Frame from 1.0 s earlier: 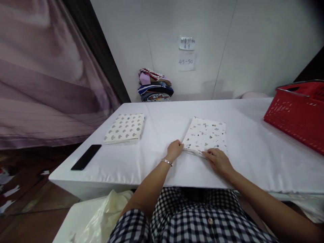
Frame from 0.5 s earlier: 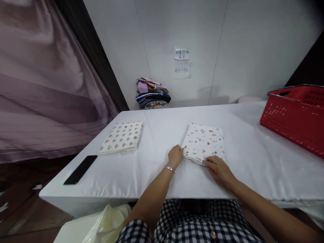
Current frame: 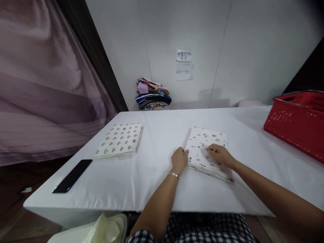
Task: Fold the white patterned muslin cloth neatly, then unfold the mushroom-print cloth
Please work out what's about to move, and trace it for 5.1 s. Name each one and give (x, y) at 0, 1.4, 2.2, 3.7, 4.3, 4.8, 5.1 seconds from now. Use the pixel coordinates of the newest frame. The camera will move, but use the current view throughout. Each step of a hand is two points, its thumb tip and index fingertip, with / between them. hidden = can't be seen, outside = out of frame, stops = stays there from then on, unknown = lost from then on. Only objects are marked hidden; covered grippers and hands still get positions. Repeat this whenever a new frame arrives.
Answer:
left hand: (187, 150)/(184, 153) (183, 151)/(184, 154) (185, 154)/(185, 157) (201, 170)/(199, 165) (202, 169)/(199, 168) (199, 168)/(198, 167) (195, 168)/(194, 166)
right hand: (208, 150)/(206, 152) (205, 133)/(206, 130) (223, 152)/(225, 145) (226, 174)/(222, 169) (226, 172)/(221, 169) (224, 174)/(218, 170) (222, 175)/(216, 170)

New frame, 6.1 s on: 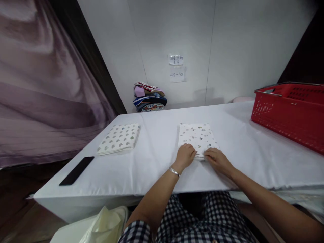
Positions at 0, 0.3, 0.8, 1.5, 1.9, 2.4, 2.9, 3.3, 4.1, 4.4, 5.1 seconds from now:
left hand: (196, 152)/(194, 154) (192, 151)/(190, 155) (189, 152)/(189, 155) (189, 152)/(189, 155) (185, 150)/(186, 153) (182, 152)/(182, 153) (183, 151)/(181, 151) (178, 137)/(175, 138) (172, 130)/(171, 132) (172, 131)/(170, 133) (173, 145)/(172, 144)
right hand: (206, 155)/(202, 155) (201, 148)/(198, 143) (194, 134)/(195, 130) (179, 136)/(179, 132) (201, 154)/(198, 148) (213, 146)/(212, 139) (192, 170)/(187, 157) (190, 168)/(185, 159) (190, 168)/(182, 165) (190, 168)/(182, 164) (220, 157)/(212, 156)

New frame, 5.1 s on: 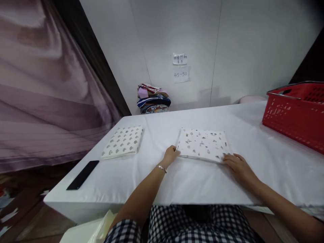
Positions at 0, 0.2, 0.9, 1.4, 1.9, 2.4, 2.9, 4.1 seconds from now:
left hand: (178, 151)/(177, 149) (178, 151)/(177, 153) (179, 148)/(177, 153) (180, 143)/(177, 147) (181, 144)/(178, 150) (181, 138)/(179, 144) (181, 136)/(179, 142) unknown
right hand: (228, 166)/(220, 164) (223, 166)/(216, 161) (220, 165)/(216, 162) (223, 145)/(223, 141) (222, 142)/(224, 138) (219, 137)/(222, 139) (219, 133)/(221, 136) (218, 131)/(219, 133)

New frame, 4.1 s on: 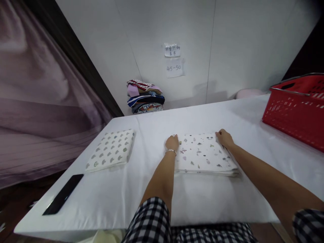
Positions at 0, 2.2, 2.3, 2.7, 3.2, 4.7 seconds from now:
white patterned muslin cloth: (202, 153) (194, 157) (194, 157) (208, 167) (194, 160) (193, 152)
right hand: (216, 133)/(218, 135) (223, 174)/(209, 164) (223, 173)/(210, 163) (251, 152)/(245, 135) (209, 150)/(204, 145) (207, 136)/(207, 131)

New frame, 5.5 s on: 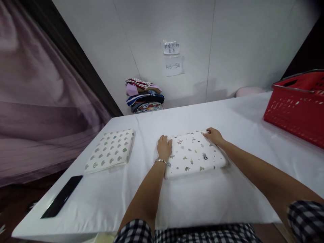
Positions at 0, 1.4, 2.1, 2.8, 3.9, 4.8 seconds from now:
white patterned muslin cloth: (193, 153) (192, 152) (193, 153) (196, 148) (202, 147) (201, 148)
left hand: (170, 140)/(167, 137) (167, 138)/(165, 141) (166, 137)/(166, 140) (172, 147)/(171, 149) (185, 153)/(185, 154) (183, 153)/(184, 156)
right hand: (204, 134)/(206, 131) (200, 128)/(202, 131) (203, 132)/(206, 130) (213, 131)/(213, 126) (187, 156)/(189, 157) (184, 157)/(187, 157)

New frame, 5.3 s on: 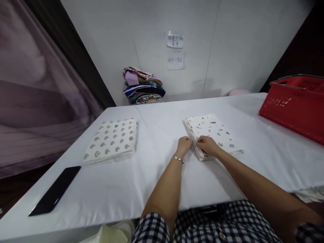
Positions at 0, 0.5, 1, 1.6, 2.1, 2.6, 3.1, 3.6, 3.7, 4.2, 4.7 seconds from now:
white patterned muslin cloth: (211, 134) (211, 134) (212, 134) (207, 138) stops
right hand: (198, 143)/(198, 144) (198, 144)/(198, 144) (198, 144)/(196, 144) (193, 126)/(193, 129) (189, 125)/(191, 127) (189, 125)/(190, 126) (189, 126)/(191, 127) (189, 123)/(189, 125) (189, 123)/(189, 125) (188, 126)/(189, 126) (187, 124)/(187, 125)

